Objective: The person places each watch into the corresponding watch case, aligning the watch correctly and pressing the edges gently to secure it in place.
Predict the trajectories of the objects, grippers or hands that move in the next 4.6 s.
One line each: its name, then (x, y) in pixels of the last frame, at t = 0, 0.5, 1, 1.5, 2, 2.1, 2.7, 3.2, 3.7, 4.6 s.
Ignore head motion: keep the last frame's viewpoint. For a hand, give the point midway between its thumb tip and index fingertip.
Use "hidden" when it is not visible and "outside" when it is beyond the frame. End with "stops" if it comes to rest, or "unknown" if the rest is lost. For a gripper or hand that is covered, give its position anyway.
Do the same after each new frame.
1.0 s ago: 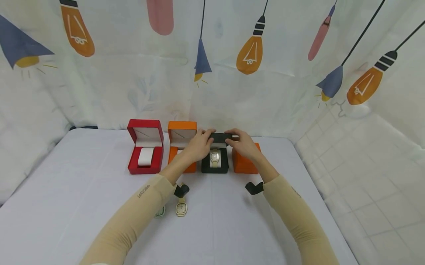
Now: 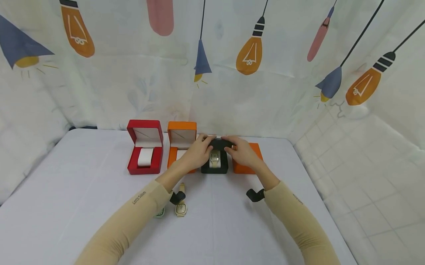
left hand: (208, 142) (208, 144) (207, 146) (208, 149) (207, 154) (207, 155) (206, 158) (204, 162) (202, 163) (185, 159)
right hand: (216, 143) (216, 145) (216, 147) (216, 151) (216, 157) (215, 158) (215, 161) (213, 164) (213, 169) (211, 171)

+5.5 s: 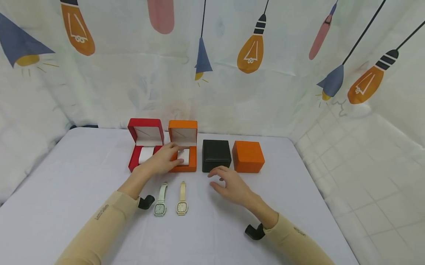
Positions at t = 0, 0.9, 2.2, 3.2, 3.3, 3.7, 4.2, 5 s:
cream yellow wristwatch: (182, 205) (182, 205) (182, 205) (181, 205) (182, 205) (181, 205) (180, 205) (187, 195)
right hand: (203, 183) (195, 192) (189, 196) (177, 208) (177, 208) (176, 209) (175, 210) (181, 200)

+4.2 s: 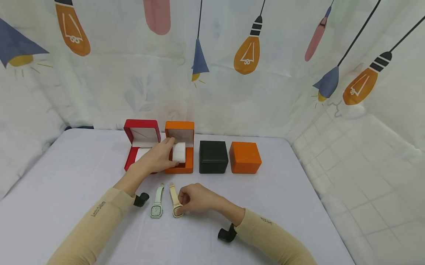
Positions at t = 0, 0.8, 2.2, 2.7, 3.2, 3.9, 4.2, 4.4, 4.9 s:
white watch cushion: (179, 153) (179, 152) (178, 155) (182, 160) (188, 166) stops
cream yellow wristwatch: (177, 207) (183, 196) (200, 175) (203, 171) (204, 168) (201, 169) (200, 170) stops
left hand: (170, 155) (170, 152) (169, 155) (173, 160) (179, 166) (182, 168) (185, 168) (186, 168) (184, 166)
right hand: (172, 211) (178, 201) (193, 176) (197, 169) (197, 167) (194, 167) (193, 168) (192, 169) (191, 172)

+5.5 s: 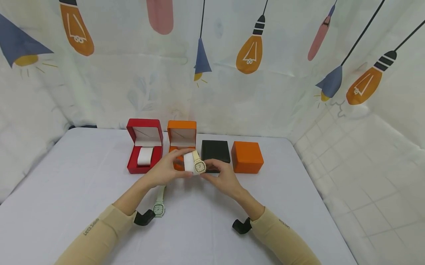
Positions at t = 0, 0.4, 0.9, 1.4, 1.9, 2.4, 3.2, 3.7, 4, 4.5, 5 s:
white watch cushion: (191, 163) (191, 162) (192, 161) (195, 163) (197, 165) (199, 166) (203, 167) (204, 166) (204, 165) (202, 165) (198, 164)
left hand: (186, 162) (184, 162) (186, 162) (188, 164) (189, 165) (190, 166) (193, 168) (193, 167) (194, 166) (193, 166) (189, 166)

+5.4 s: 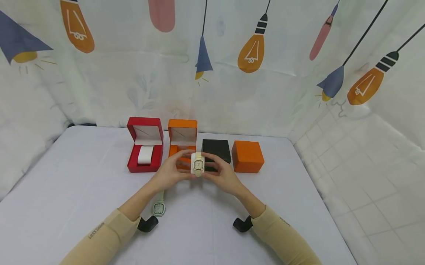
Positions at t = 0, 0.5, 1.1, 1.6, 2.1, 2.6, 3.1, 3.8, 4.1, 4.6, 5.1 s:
white watch cushion: (197, 163) (189, 159) (182, 154) stops
cream yellow wristwatch: (199, 165) (190, 160) (183, 154) stops
left hand: (188, 165) (180, 160) (172, 154) (171, 152) (173, 153) (173, 154) (173, 155) (164, 140) (162, 130) (165, 124) (168, 122)
right hand: (194, 166) (196, 167) (195, 172) (194, 173) (193, 173) (193, 174) (192, 171) (192, 141) (194, 129) (189, 122) (185, 122)

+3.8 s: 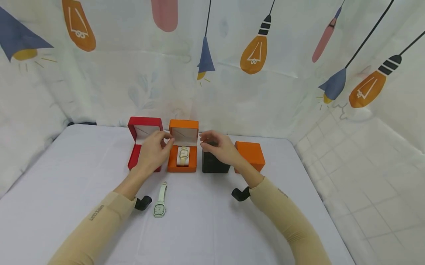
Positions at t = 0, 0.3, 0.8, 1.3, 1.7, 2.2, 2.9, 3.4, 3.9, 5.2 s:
left hand: (165, 140) (163, 130) (166, 124) (169, 122) (169, 122) (170, 125) (171, 132) (171, 136) (171, 138) (170, 146)
right hand: (193, 141) (195, 130) (191, 122) (186, 122) (186, 124) (185, 128) (184, 132) (183, 136) (183, 138) (183, 147)

